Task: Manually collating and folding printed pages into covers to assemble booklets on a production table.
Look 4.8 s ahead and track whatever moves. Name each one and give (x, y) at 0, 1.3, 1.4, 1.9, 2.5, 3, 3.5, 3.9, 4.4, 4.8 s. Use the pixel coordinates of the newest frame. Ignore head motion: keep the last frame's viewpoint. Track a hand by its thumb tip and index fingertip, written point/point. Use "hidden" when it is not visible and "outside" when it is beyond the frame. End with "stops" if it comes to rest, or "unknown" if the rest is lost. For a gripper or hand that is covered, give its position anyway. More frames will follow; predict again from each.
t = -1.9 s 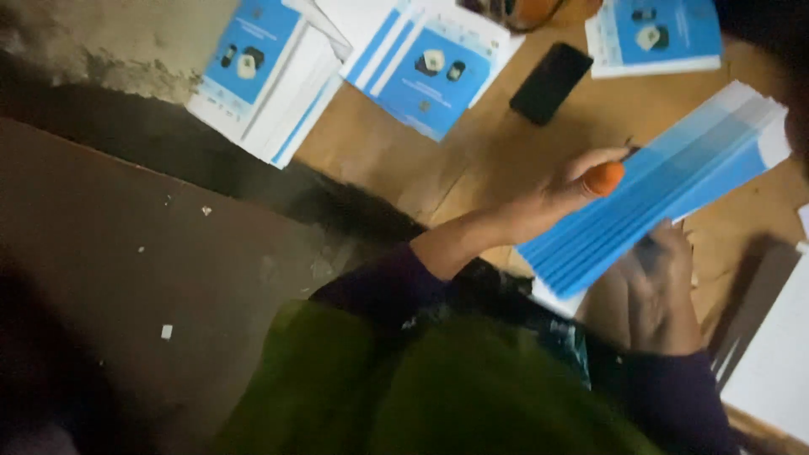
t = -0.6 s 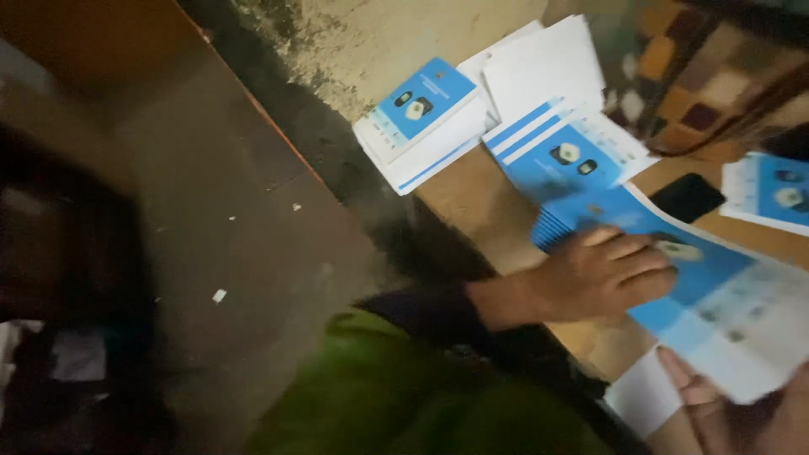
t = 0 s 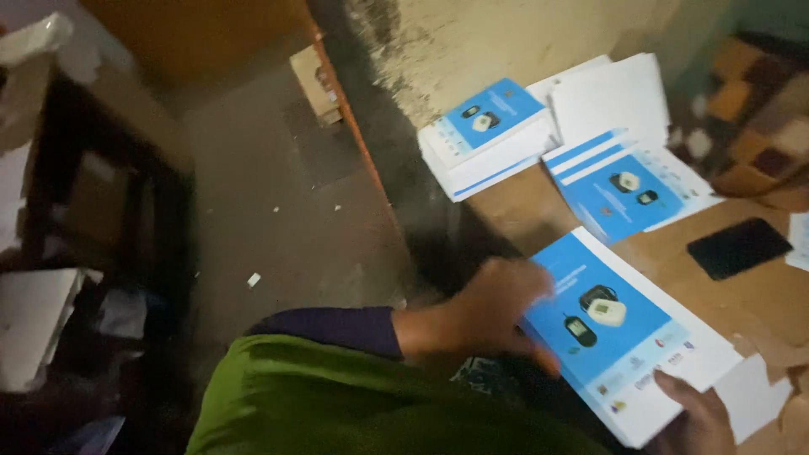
stack of blue booklets: (613, 331) (492, 123) (491, 121) (483, 119) (480, 125) stops
bundle of blue booklet covers: (632, 190) (632, 190) (632, 190) (632, 190) (632, 190) (632, 190) (630, 197) (668, 231) outside outside
left hand: (546, 368)/(552, 296) (457, 141)/(457, 147) (456, 153)/(449, 150) (450, 133)/(447, 141) (443, 125)/(428, 150) (582, 218)/(559, 220) (593, 228)/(595, 230) (580, 244)/(576, 234) outside outside
right hand: (655, 363)/(662, 328) (538, 112)/(550, 108) (540, 106)/(545, 106) (532, 114)/(539, 120) (554, 115)/(565, 110) (635, 329)/(629, 318) outside outside outside outside

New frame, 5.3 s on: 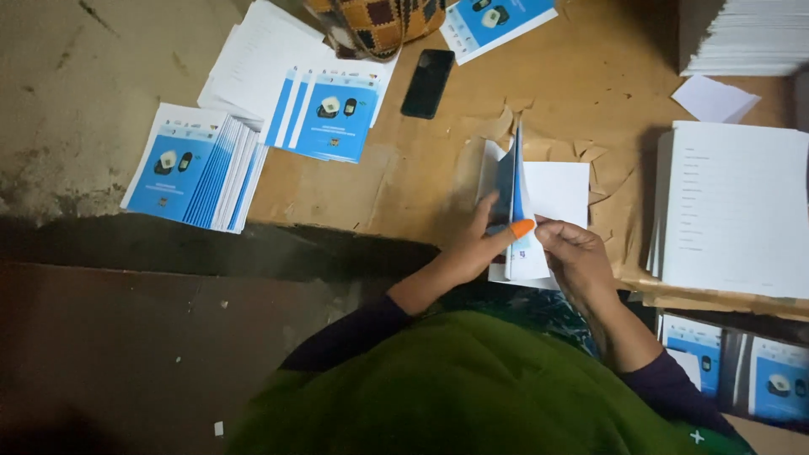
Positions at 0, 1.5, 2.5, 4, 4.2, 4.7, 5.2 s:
bundle of blue booklet covers: (521, 209) (532, 199) (549, 209) (558, 191) (558, 191) (549, 201) (540, 195)
blue folded cover: hidden hidden hidden (436, 141) (513, 186) (506, 185) (544, 197)
white printed pages: hidden hidden hidden (740, 199) (724, 210) (565, 205) hidden
left hand: (521, 223)/(495, 191) (492, 209)/(502, 189) (473, 206)/(483, 183) (404, 167)/(403, 139) (454, 194)/(452, 170) (506, 210)/(512, 189) (491, 218)/(506, 205)
right hand: (539, 229)/(538, 232) (543, 230)/(542, 197) (669, 237)/(686, 216) (654, 217)/(718, 191) (663, 237)/(690, 209) (529, 238)/(530, 215) (533, 244)/(542, 202)

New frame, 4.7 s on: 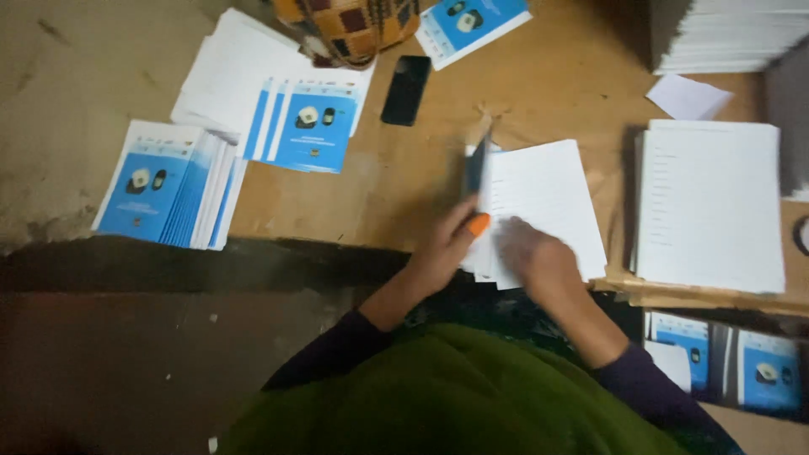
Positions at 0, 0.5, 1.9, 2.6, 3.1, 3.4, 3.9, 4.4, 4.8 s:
bundle of blue booklet covers: (525, 212) (518, 204) (563, 170) (527, 210) (514, 214) (511, 216) (532, 223) stops
bunch of blue folded covers: (316, 123) (316, 123) (527, 234) (524, 208) (516, 207) (514, 210) hidden hidden hidden
blue folded cover: (483, 196) (523, 205) hidden hidden hidden hidden hidden hidden hidden
white printed pages: hidden hidden (701, 209) (701, 209) (701, 209) (701, 209) (709, 207) (633, 203) hidden
left hand: (484, 222)/(490, 199) (472, 227)/(486, 214) (440, 221)/(462, 201) (491, 233)/(469, 195) (530, 252)/(507, 202) (502, 231)/(478, 171) (488, 222)/(495, 217) (473, 223)/(483, 219) (512, 216)/(515, 198)
right hand: (510, 246)/(511, 222) (514, 252)/(521, 210) (569, 256)/(563, 194) (554, 244)/(567, 226) (549, 247)/(545, 229) (538, 243)/(536, 240) (624, 228)/(681, 200) (592, 248)/(589, 222) (561, 235)/(560, 203)

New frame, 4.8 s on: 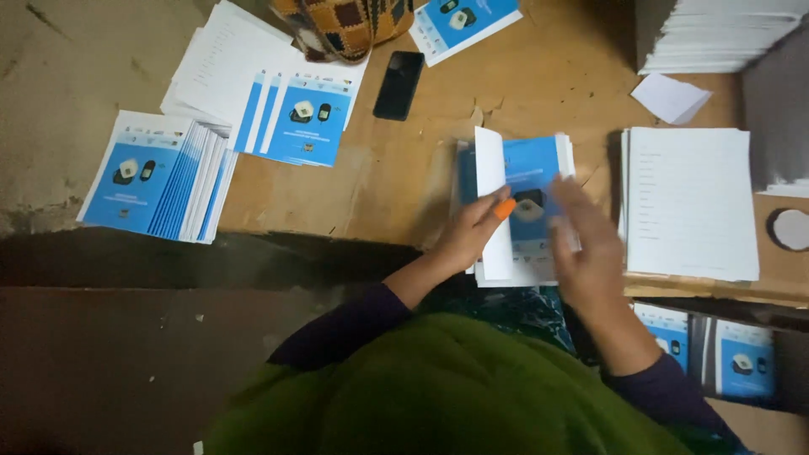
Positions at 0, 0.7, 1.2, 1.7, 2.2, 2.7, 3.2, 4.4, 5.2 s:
bundle of blue booklet covers: (521, 209) (530, 260) (532, 206) (516, 211) (517, 203) (529, 212) (531, 278) (522, 213) (537, 272)
blue folded cover: (493, 202) (471, 163) (501, 206) hidden hidden hidden hidden hidden hidden
blue folded cover: hidden hidden hidden hidden (478, 198) (419, 170) (497, 200) hidden hidden
white printed pages: (690, 202) (689, 203) (628, 200) (559, 219) (559, 219) hidden hidden hidden hidden
white printed pages: hidden hidden hidden (687, 201) (687, 201) (687, 201) (686, 205) (554, 209) hidden
left hand: (504, 205)/(507, 188) (408, 185)/(414, 150) (464, 219)/(469, 184) (509, 236)/(508, 191) (481, 221)/(467, 166) (394, 184)/(394, 140) (444, 208)/(449, 170) (503, 228)/(488, 187) (411, 188)/(415, 158)
right hand: (551, 220)/(550, 190) (640, 230)/(660, 214) (583, 232)/(586, 210) (516, 225)/(519, 223) (527, 231)/(533, 214) (549, 231)/(581, 204) (636, 237)/(655, 210) (523, 230)/(524, 223) (643, 227)/(657, 209)

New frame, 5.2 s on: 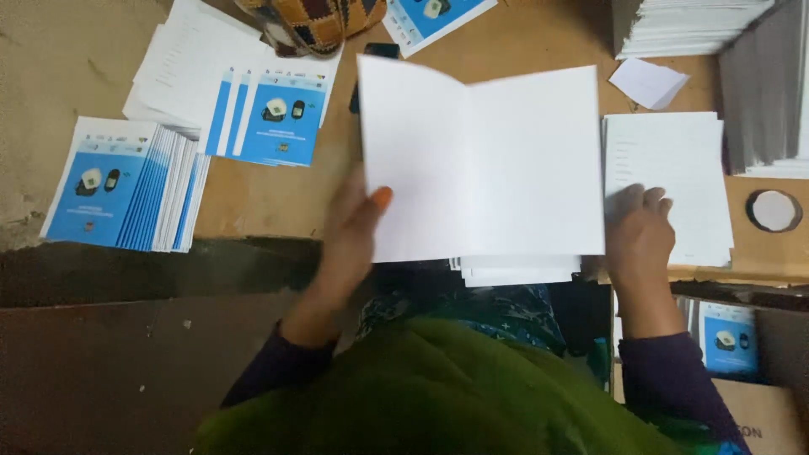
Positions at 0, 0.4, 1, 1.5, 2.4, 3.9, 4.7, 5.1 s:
bundle of blue booklet covers: (518, 269) (518, 206) (512, 205) (513, 203) (473, 125) (464, 180) (469, 169) (417, 159)
blue folded cover: (478, 164) (485, 198) hidden hidden hidden hidden hidden hidden
white printed pages: (665, 187) (590, 180) hidden hidden hidden hidden hidden hidden
left hand: (385, 187)/(390, 154) (443, 208)/(438, 172) (505, 272)/(518, 249) (477, 196)/(434, 182) (443, 168)/(423, 142) (444, 214)/(411, 136) (454, 200)/(422, 153) (389, 190)/(355, 128)
right hand: (625, 215)/(638, 195) (572, 223)/(577, 199) (548, 224)/(564, 208) (535, 217)/(581, 181) (574, 211)/(557, 210) (500, 203)/(528, 149) (481, 191)/(497, 168) (472, 167)/(494, 126)

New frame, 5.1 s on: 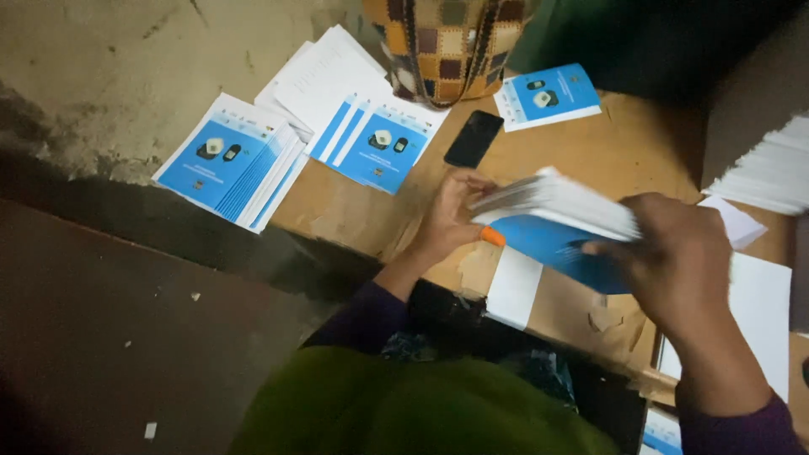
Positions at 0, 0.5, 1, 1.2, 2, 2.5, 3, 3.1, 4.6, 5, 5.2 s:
bundle of blue booklet covers: (562, 231) (544, 262) (581, 245) (580, 253) (580, 247) (563, 251) (588, 234) (580, 248) (530, 259) (501, 253) (452, 273)
left hand: (502, 245)/(487, 184) (490, 258)/(491, 226) (544, 272)/(532, 225) (543, 291)/(520, 224) (552, 260)/(521, 224) (509, 262)/(501, 257) (548, 255)/(521, 198) (564, 256)/(519, 195) (528, 269)/(531, 232) (491, 257)/(500, 241) (459, 283)/(468, 282)
right hand: (586, 249)/(617, 221) (572, 272)/(585, 246) (566, 271)/(600, 236) (560, 284)/(603, 245) (556, 262)/(605, 234) (576, 246)/(571, 240) (582, 262)/(622, 231) (560, 269)/(600, 237) unknown

